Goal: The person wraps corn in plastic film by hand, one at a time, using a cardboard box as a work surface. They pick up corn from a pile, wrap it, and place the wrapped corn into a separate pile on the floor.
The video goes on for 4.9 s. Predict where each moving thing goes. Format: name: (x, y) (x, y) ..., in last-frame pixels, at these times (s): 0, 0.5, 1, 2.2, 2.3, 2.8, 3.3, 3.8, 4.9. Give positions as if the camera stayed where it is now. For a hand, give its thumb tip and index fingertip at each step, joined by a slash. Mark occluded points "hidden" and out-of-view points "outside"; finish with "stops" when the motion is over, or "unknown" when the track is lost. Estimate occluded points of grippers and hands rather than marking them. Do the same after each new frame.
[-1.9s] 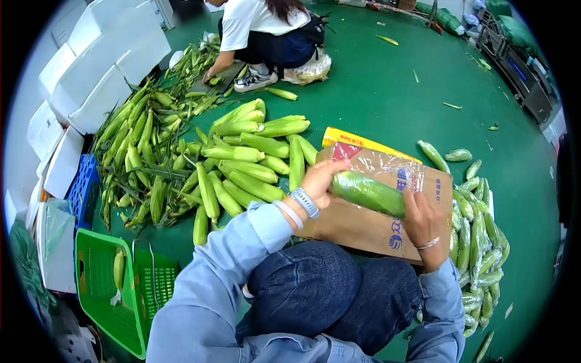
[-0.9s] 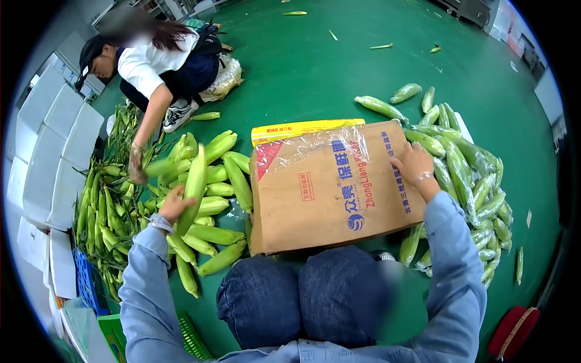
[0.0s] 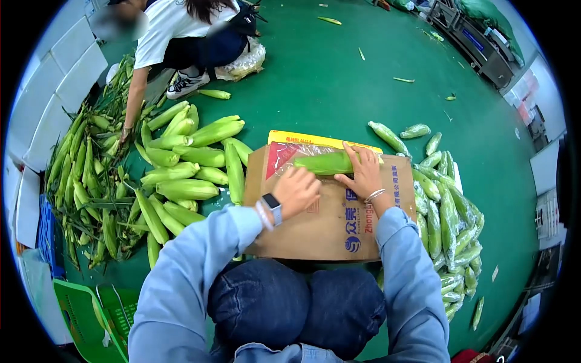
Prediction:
green ear of corn: (330, 163) (323, 195) (332, 208) (221, 246) (228, 229) (239, 259) (472, 221) (479, 227) hidden
green ear of corn: (184, 214) (184, 214) (184, 214) (184, 214) (184, 214) (184, 214) (204, 218) (209, 196) (355, 169)
clear plastic film: (313, 162) (314, 182) (322, 170) (324, 161) (324, 161) (324, 161) (324, 161) (324, 161) (329, 157)
left hand: (316, 198)/(316, 185) (262, 212)/(256, 214) (330, 203)/(318, 199) (250, 190)/(259, 192) (254, 177)/(269, 173) (269, 212)/(263, 219) (202, 208)/(193, 220) (225, 209)/(207, 186) (331, 174)/(342, 153)
right hand: (338, 174)/(346, 144) (342, 203)/(349, 178) (335, 178)/(338, 167) (313, 212)/(312, 186) (278, 234)/(276, 212) (350, 211)/(335, 203) (470, 238)/(482, 226) (401, 204)/(412, 193) (336, 168)/(346, 156)

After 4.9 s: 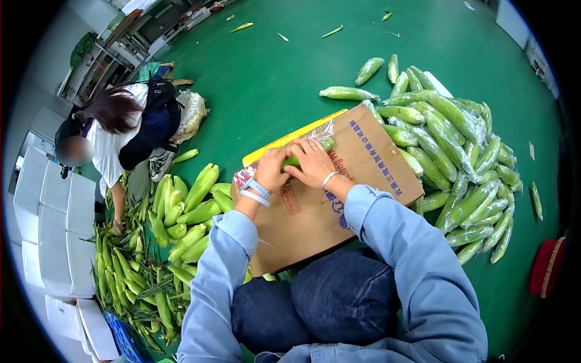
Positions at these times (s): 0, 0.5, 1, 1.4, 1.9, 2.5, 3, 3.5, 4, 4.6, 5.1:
green ear of corn: (304, 154) (293, 172) (295, 212) (274, 172) (265, 274) (220, 240) (360, 176) (455, 115) stops
green ear of corn: (247, 276) (247, 276) (247, 276) (247, 276) (247, 276) hidden hidden (241, 280) (225, 149) (280, 158) (314, 216)
clear plastic film: (286, 154) (289, 172) (285, 173) (285, 154) (277, 173) (287, 155) (287, 155) (287, 155) (299, 163) (286, 171) (301, 197)
left hand: (290, 171)/(287, 147) (258, 209)/(254, 203) (286, 211)/(281, 208) (301, 180)/(280, 153) (271, 280)/(280, 270) (203, 208)/(192, 202) (250, 219)/(261, 232) (249, 286)/(236, 273) (184, 166)/(198, 158) (257, 189)/(247, 176) (250, 253)/(251, 246)
right hand: (289, 164)/(291, 148) (308, 174)/(309, 151) (294, 195)/(297, 184) (290, 135)/(293, 126) (301, 158)/(302, 146) (271, 258)/(270, 248) (394, 187)/(396, 163) (368, 128)/(376, 113) (346, 166)/(346, 174) (276, 175)/(270, 142) (325, 224)/(316, 200)

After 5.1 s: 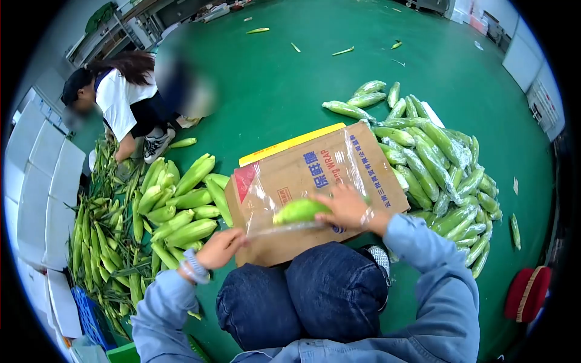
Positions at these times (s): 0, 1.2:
green ear of corn: (307, 211) (245, 258)
clear plastic film: (295, 195) (273, 169)
left hand: (243, 239)/(244, 232) (265, 262)/(272, 245)
right hand: (318, 219)/(311, 196) (311, 152)/(312, 148)

